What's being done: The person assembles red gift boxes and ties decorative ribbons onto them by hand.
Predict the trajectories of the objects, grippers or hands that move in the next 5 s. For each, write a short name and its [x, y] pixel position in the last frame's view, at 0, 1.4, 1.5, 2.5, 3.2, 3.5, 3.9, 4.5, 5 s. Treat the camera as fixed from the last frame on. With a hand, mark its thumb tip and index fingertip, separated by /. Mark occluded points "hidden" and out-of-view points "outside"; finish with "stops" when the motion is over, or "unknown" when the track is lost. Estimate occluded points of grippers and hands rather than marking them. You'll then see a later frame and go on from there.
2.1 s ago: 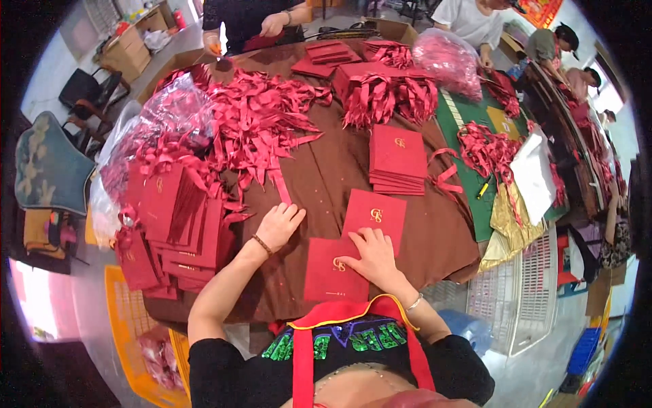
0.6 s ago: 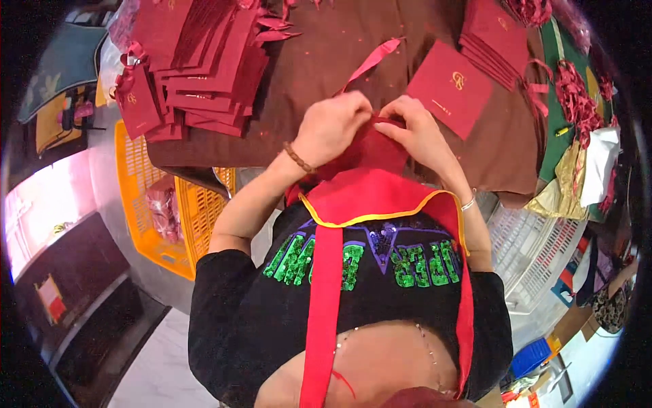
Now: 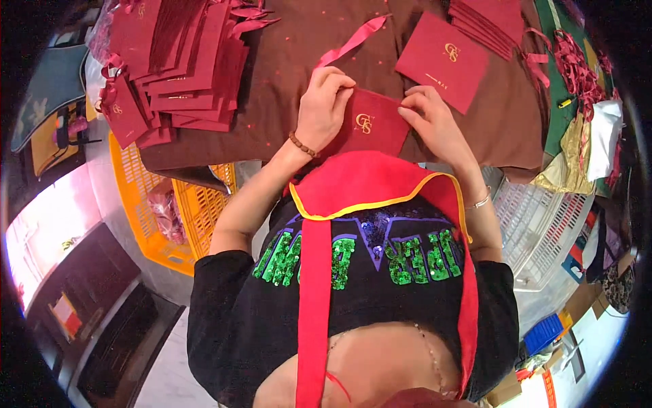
red paper gift bag with gold logo: [365, 128] [380, 136] [382, 136] [380, 135] [376, 139] [383, 144] [378, 140] [377, 141] [383, 146]
pink satin ribbon: [348, 46] [345, 63] [344, 64] [342, 68] [345, 65] [346, 67] [343, 68] [344, 67] [354, 74]
left hand: [349, 90]/[350, 83] [383, 110]/[379, 107] [383, 110]/[378, 106] [376, 112]/[374, 111] [375, 113]/[371, 111] [378, 115]/[377, 116] [376, 112]/[373, 111] [376, 112]/[375, 109] [379, 119]/[379, 114]
right hand: [402, 111]/[405, 106] [399, 113]/[395, 116] [399, 112]/[395, 115] [397, 106]/[389, 110] [394, 117]/[389, 113] [390, 120]/[388, 114] [388, 120]/[389, 111] [389, 122]/[387, 112] [390, 125]/[389, 117]

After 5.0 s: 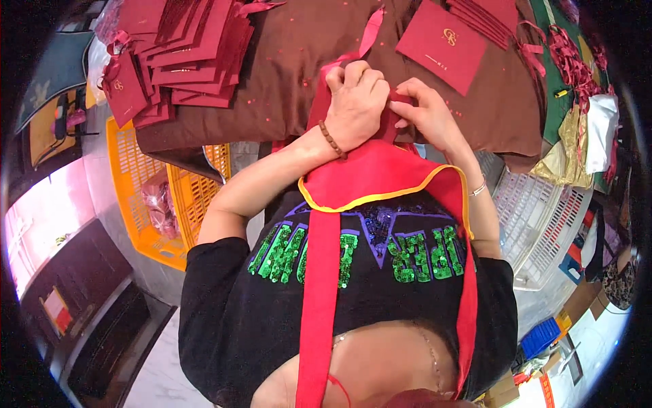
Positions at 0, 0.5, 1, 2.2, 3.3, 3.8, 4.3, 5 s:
red paper gift bag with gold logo: [385, 124] [382, 123] [350, 123] [349, 113] [368, 108] [369, 111] stops
pink satin ribbon: [357, 53] [357, 49] [352, 110] [383, 87] [339, 93] [334, 72] [340, 86] [366, 93]
left hand: [381, 97]/[381, 92] [382, 97]/[386, 92] [376, 98]/[370, 95] [398, 43]/[387, 28] [275, 84]/[282, 63] [253, 68]/[258, 60] [266, 71]/[271, 54] [352, 83]/[351, 75]
right hand: [391, 104]/[391, 97] [392, 104]/[390, 97] [388, 112]/[391, 101] [390, 102]/[392, 90] [425, 89]/[430, 75] [388, 70]/[381, 65] [374, 79]/[376, 76] [372, 81]/[369, 75]

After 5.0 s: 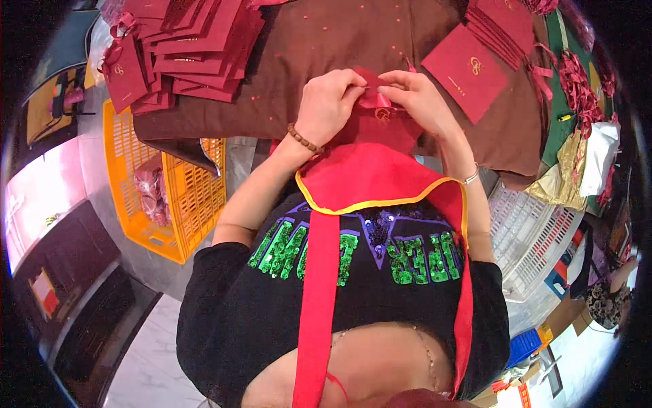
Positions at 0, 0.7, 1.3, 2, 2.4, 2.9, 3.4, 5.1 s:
red paper gift bag with gold logo: [375, 122] [377, 123] [374, 122] [383, 128] [381, 129] [376, 127] [363, 131] [370, 118]
pink satin ribbon: [373, 100] [377, 101] [371, 98] [380, 105] [381, 111] [378, 111] [352, 108] [394, 92]
left hand: [361, 89]/[360, 80] [367, 84]/[363, 83] [356, 71]/[354, 66] [371, 93]/[369, 91] [370, 91]/[372, 77] [371, 92]/[373, 71] [360, 79]/[357, 74] [399, 2]/[410, 4]
right hand: [381, 89]/[377, 82] [381, 95]/[375, 82] [389, 96]/[379, 85] [384, 95]/[379, 83] [382, 99]/[378, 83] [380, 102]/[379, 87] [375, 104]/[380, 89] [398, 121]/[402, 94]

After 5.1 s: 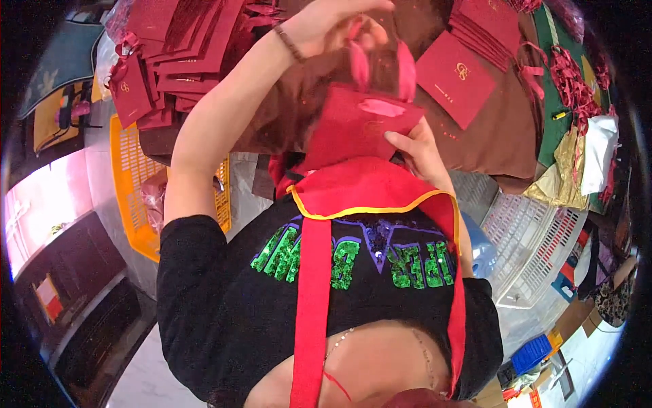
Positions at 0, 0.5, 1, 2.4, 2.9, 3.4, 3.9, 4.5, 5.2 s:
red paper gift bag with gold logo: [359, 131] [380, 126] [374, 121] [379, 137] [386, 138] [387, 139] [383, 141] [388, 147] [388, 146]
pink satin ribbon: [379, 104] [374, 48] [385, 58] [372, 78] [369, 77] [370, 76] [374, 77] [379, 78] [380, 76]
pink satin ribbon: hidden hidden outside [314, 67] [313, 73] [311, 73] [312, 74] [314, 69] [316, 69]
left hand: [376, 15]/[389, 16] [375, 74]/[367, 37] outside [376, 117]/[379, 110] [385, 119]/[387, 116] [384, 115]/[386, 113] [384, 114]/[394, 99] [386, 123]/[391, 119] [390, 123]/[392, 118]
right hand: [385, 132]/[388, 105] [413, 126]/[402, 104] [403, 120]/[418, 86] [403, 113]/[398, 115] [401, 113]/[394, 116] [398, 116]/[393, 115] [400, 120]/[397, 116] [398, 128]/[401, 120] [398, 126]/[401, 118]

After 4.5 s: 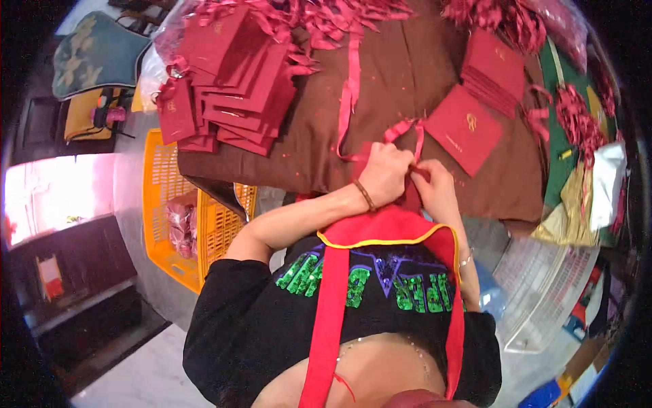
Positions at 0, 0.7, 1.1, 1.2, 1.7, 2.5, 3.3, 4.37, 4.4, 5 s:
left hand: [404, 169]/[409, 166] [407, 170]/[409, 165] [398, 161]/[400, 156] [400, 163]/[400, 159] [399, 165]/[403, 160] [402, 164]/[402, 162] [404, 166]/[403, 164] [408, 171]/[406, 167] [408, 172]/[406, 167] [399, 164]/[396, 164]

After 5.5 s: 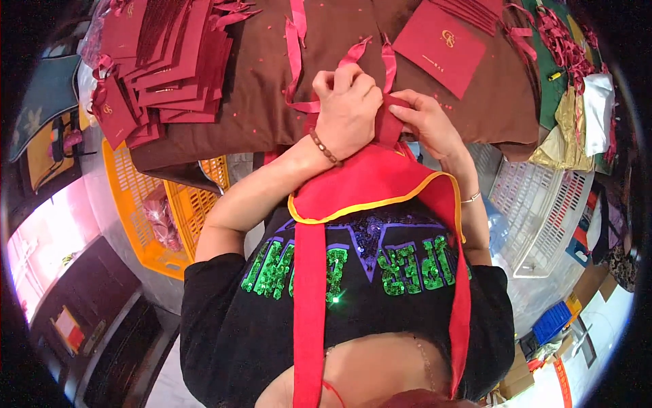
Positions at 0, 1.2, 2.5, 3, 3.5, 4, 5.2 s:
red paper gift bag with gold logo: [383, 124] [368, 119] [381, 125] [367, 120] [373, 121] [384, 125] [385, 129]
left hand: [377, 103]/[376, 98] [364, 92]/[363, 87] [373, 99]/[372, 97] [364, 87]/[363, 84] [370, 101]/[367, 97] [376, 103]/[374, 101] [385, 109]/[381, 105]

